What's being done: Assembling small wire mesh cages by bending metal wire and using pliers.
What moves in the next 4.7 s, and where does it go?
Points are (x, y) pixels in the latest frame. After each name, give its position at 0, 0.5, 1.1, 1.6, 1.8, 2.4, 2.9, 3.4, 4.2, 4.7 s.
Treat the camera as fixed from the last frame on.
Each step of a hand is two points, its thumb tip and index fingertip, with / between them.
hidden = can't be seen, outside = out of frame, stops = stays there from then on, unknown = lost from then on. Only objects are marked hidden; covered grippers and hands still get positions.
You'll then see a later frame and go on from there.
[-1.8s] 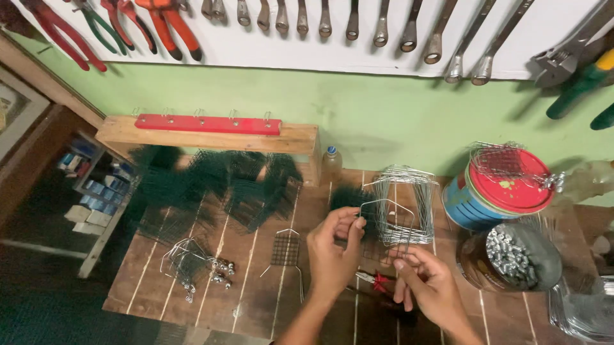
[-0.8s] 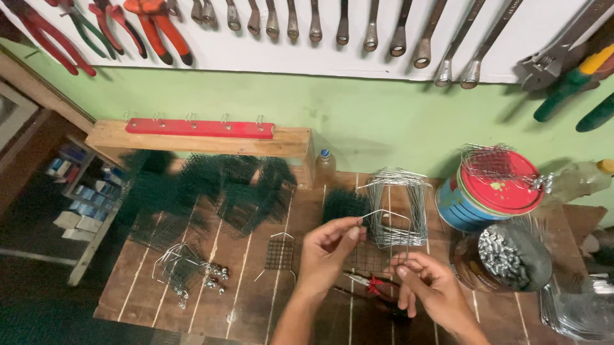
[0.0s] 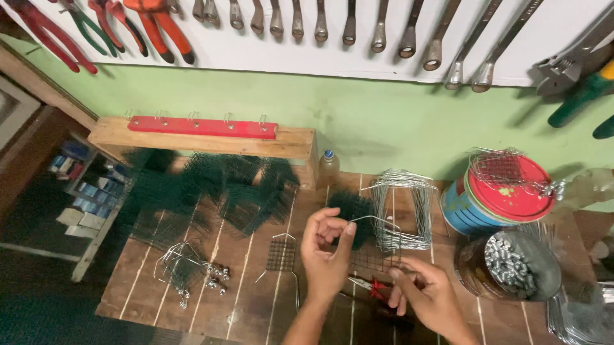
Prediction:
bent wire frame with mesh panel: (372, 247) (394, 222) (387, 224) (387, 226) (384, 226) (370, 211) (365, 213) (323, 208) (303, 228) (304, 224)
left hand: (351, 227)/(338, 211) (363, 243)/(359, 233) (362, 232)/(356, 229) (362, 240)/(361, 239) (363, 246)/(361, 247) (352, 231)/(349, 224) (349, 234)/(346, 225) (314, 220)/(312, 216) (308, 244)/(305, 221) (314, 255)/(303, 222)
right hand: (394, 275)/(385, 264) (407, 256)/(399, 246) (400, 257)/(393, 247) (406, 254)/(397, 249) (408, 251)/(401, 243) (419, 253)/(418, 231) (413, 242)/(409, 236) (363, 256)/(407, 222) (375, 233)/(373, 227) (334, 258)/(329, 248)

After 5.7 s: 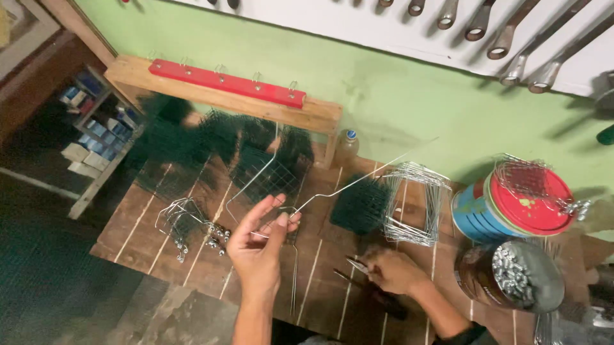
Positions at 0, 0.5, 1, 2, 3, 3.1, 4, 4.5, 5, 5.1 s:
bent wire frame with mesh panel: (271, 196) (274, 193) (273, 193) (272, 205) (248, 191) (245, 196) (260, 204) (279, 216) (277, 211) (284, 218)
red-handled needle-nose pliers: (369, 270) (376, 273) (384, 267) (359, 254) (316, 245) (313, 245) (336, 237) (343, 234) (343, 239) (342, 239)
left hand: (285, 220)/(272, 197) (287, 218)/(272, 196) (288, 220)/(271, 198) (289, 225)/(274, 206) (262, 219)/(245, 201) (261, 219)/(247, 206) (266, 234)/(256, 197) (283, 254)/(280, 206) (291, 251)/(281, 208) (295, 255)/(287, 210)
right hand: (371, 278)/(374, 271) (389, 279)/(388, 259) (397, 298)/(387, 289) (367, 270)/(358, 249) (320, 264)/(331, 261) (319, 263)/(324, 260) (340, 250)/(341, 237) (343, 234)/(351, 230) (339, 239)/(346, 230) (341, 236)/(346, 229)

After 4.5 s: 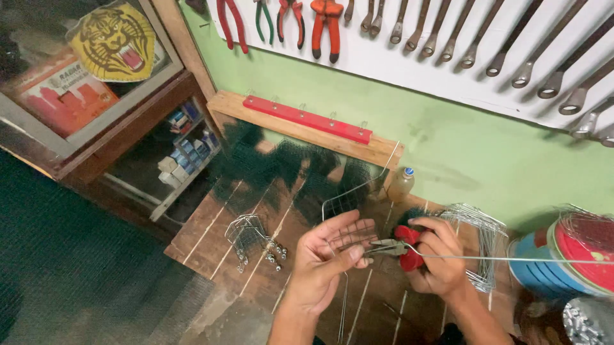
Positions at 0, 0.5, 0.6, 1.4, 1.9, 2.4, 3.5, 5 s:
bent wire frame with mesh panel: (357, 220) (354, 217) (360, 224) (352, 213) (354, 208) (358, 212) (374, 237) (355, 226)
red-handled needle-nose pliers: (408, 248) (410, 250) (409, 250) (404, 252) (405, 257) (404, 261) (424, 262) (411, 262)
left hand: (360, 252)/(357, 214) (364, 252)/(356, 216) (367, 256)/(361, 219) (365, 241)/(352, 216) (366, 235)/(353, 214) (366, 234)/(354, 216) (368, 258)/(373, 221) (363, 249)/(354, 217)
right hand: (404, 251)/(413, 247) (404, 252)/(410, 245) (406, 250)/(410, 244) (398, 257)/(412, 257) (399, 265)/(409, 261) (400, 275)/(404, 276) (421, 262)/(435, 260) (400, 276)/(413, 269)

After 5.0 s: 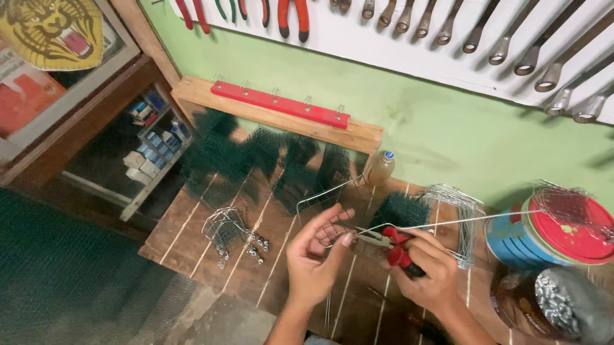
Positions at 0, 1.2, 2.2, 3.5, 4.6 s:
bent wire frame with mesh panel: (338, 215) (331, 198) (331, 200) (329, 198) (345, 209)
red-handled needle-nose pliers: (396, 246) (395, 250) (389, 257) (387, 256) (390, 263)
left hand: (347, 238)/(337, 205) (336, 243)/(334, 201) (338, 238)/(332, 200) (339, 234)/(333, 201) (340, 242)/(349, 212)
right hand: (386, 260)/(398, 253) (396, 267)/(402, 261) (390, 270)/(403, 262) (384, 270)/(397, 261) (388, 278)/(403, 275)

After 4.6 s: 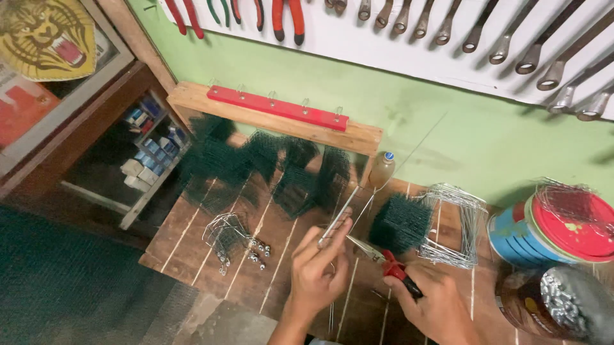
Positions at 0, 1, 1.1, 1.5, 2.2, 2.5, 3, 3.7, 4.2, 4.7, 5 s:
bent wire frame with mesh panel: (345, 213) (378, 235) (377, 234) (365, 229) (364, 232) (363, 233) (359, 219) (358, 218) (364, 222) (350, 211) (344, 209)
red-handled needle-nose pliers: (391, 265) (407, 269) (407, 270) (407, 269) (406, 269) (406, 269) (404, 267) stops
left hand: (341, 246)/(350, 216) (359, 276)/(374, 227) (361, 274)/(373, 226) (361, 266)/(365, 223) (362, 260)/(366, 233) (361, 259)/(363, 232) (360, 256)/(362, 220) (360, 254)/(360, 218) (360, 256)/(367, 225) (351, 257)/(347, 213) (350, 254)/(342, 212)
right hand: (390, 281)/(404, 278) (384, 280)/(407, 264) (384, 281)/(410, 268) (388, 284)/(410, 273) (391, 283)/(409, 277) (391, 282)/(409, 275) (391, 282)/(408, 272) (392, 285)/(407, 277) stops

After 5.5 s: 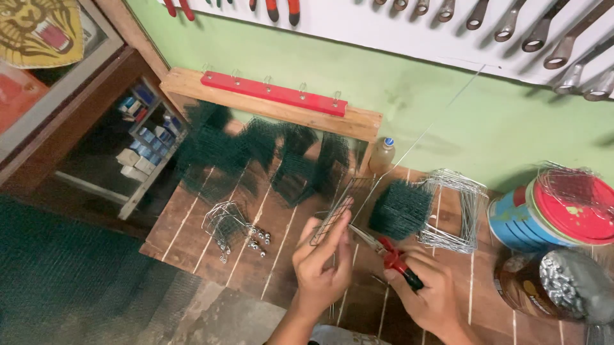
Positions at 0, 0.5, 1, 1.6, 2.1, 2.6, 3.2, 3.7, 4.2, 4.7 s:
bent wire frame with mesh panel: (347, 208) (366, 212) (338, 195) (354, 214) (357, 223) (357, 230) (325, 208) (329, 209) (338, 208) (375, 182)
red-handled needle-nose pliers: (392, 256) (383, 258) (391, 250) (403, 259) (402, 266) (400, 272) (403, 248) (407, 245) (410, 241) (447, 242)
left hand: (343, 234)/(347, 209) (354, 235)/(360, 221) (340, 241)/(333, 196) (342, 260)/(350, 209) (346, 269)/(358, 218) (342, 274)/(357, 225) (332, 247)/(323, 210) (333, 246)/(329, 215) (337, 240)/(339, 222) (393, 215)/(381, 187)
right hand: (389, 272)/(394, 267) (384, 273)/(387, 272) (391, 272)/(395, 263) (392, 278)/(410, 265) (392, 285)/(409, 270) (392, 290)/(412, 280) (407, 264)/(401, 257) (411, 260)/(405, 255) (415, 255)/(423, 263) (450, 257)/(451, 260)

